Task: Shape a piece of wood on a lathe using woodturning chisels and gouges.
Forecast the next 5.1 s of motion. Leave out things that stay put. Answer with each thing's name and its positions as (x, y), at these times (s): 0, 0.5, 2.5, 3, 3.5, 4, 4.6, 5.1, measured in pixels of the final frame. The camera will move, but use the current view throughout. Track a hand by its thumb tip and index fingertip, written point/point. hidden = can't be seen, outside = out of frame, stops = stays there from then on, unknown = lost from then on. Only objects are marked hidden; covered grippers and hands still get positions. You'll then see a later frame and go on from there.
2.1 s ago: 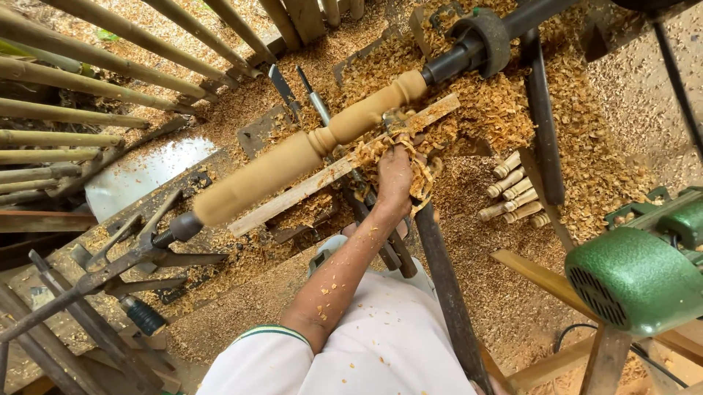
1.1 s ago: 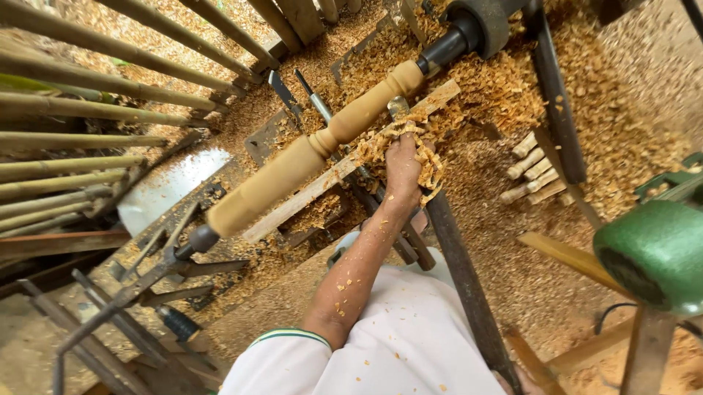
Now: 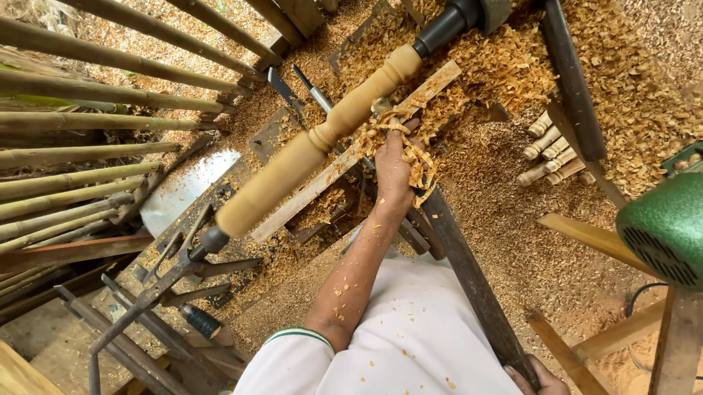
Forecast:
long-handled turning gouge: (457, 248) (453, 249) (442, 265) stops
left hand: (393, 131)/(416, 125) (388, 133)/(410, 126) (381, 148)/(403, 136) (373, 146)/(398, 138) (367, 145)/(393, 137) (381, 137)/(407, 131) (386, 128)/(417, 126) (378, 132)/(411, 132)
right hand: (511, 367)/(515, 353) (505, 368)/(513, 356) (498, 386)/(504, 373) (498, 383)/(503, 372) (509, 380)/(503, 369) (499, 379)/(503, 369) (493, 383)/(500, 373) (489, 385)/(492, 373)

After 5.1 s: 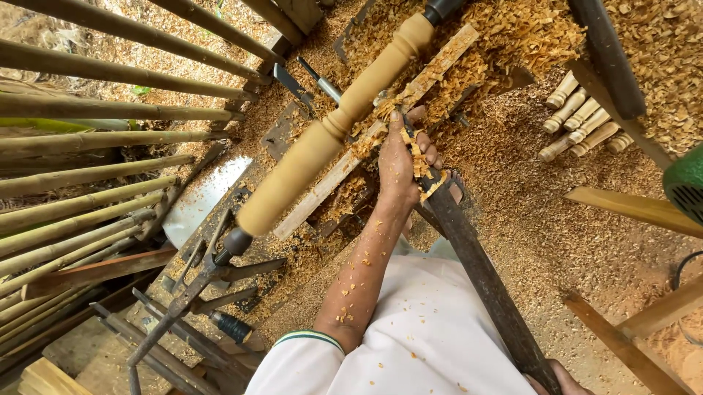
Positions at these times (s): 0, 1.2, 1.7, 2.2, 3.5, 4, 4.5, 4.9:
long-handled turning gouge: (466, 247) (459, 254) (457, 255) (469, 245) (466, 243) (470, 250) (432, 220) (353, 254)
left hand: (392, 114)/(425, 111) (385, 124)/(414, 115) (382, 127)/(412, 119) (400, 113)/(431, 113) (397, 118)/(424, 111) (409, 193)/(424, 181) (348, 344)/(320, 351) (245, 342)/(227, 358)

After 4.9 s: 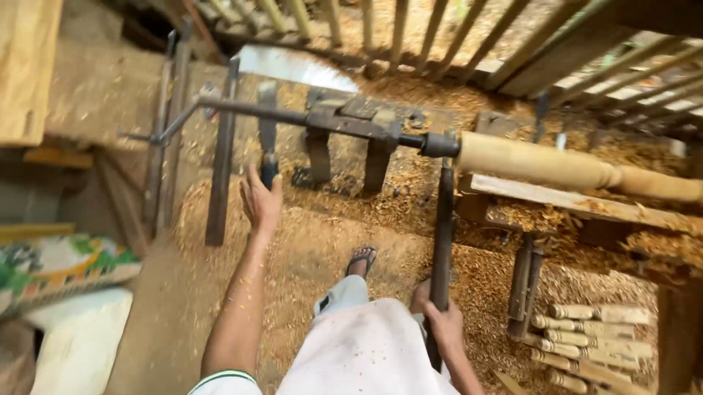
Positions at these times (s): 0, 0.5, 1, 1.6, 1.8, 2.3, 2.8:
long-handled turning gouge: (442, 247) (435, 209) (442, 214) stops
wide flat chisel with black ribbed handle: (268, 140) (285, 192) (289, 280) (540, 336) (619, 345) (641, 321) (691, 310)
left hand: (279, 177)/(255, 166) (298, 209)/(293, 205) (313, 295)/(316, 289) (537, 349)/(544, 345) (628, 370)/(633, 357) (641, 314)/(635, 316) outside
right hand: (423, 300)/(429, 299) (408, 280)/(434, 263) outside (550, 389)/(555, 340) outside/(613, 363) (647, 374)/(650, 318) (682, 344)/(680, 293)

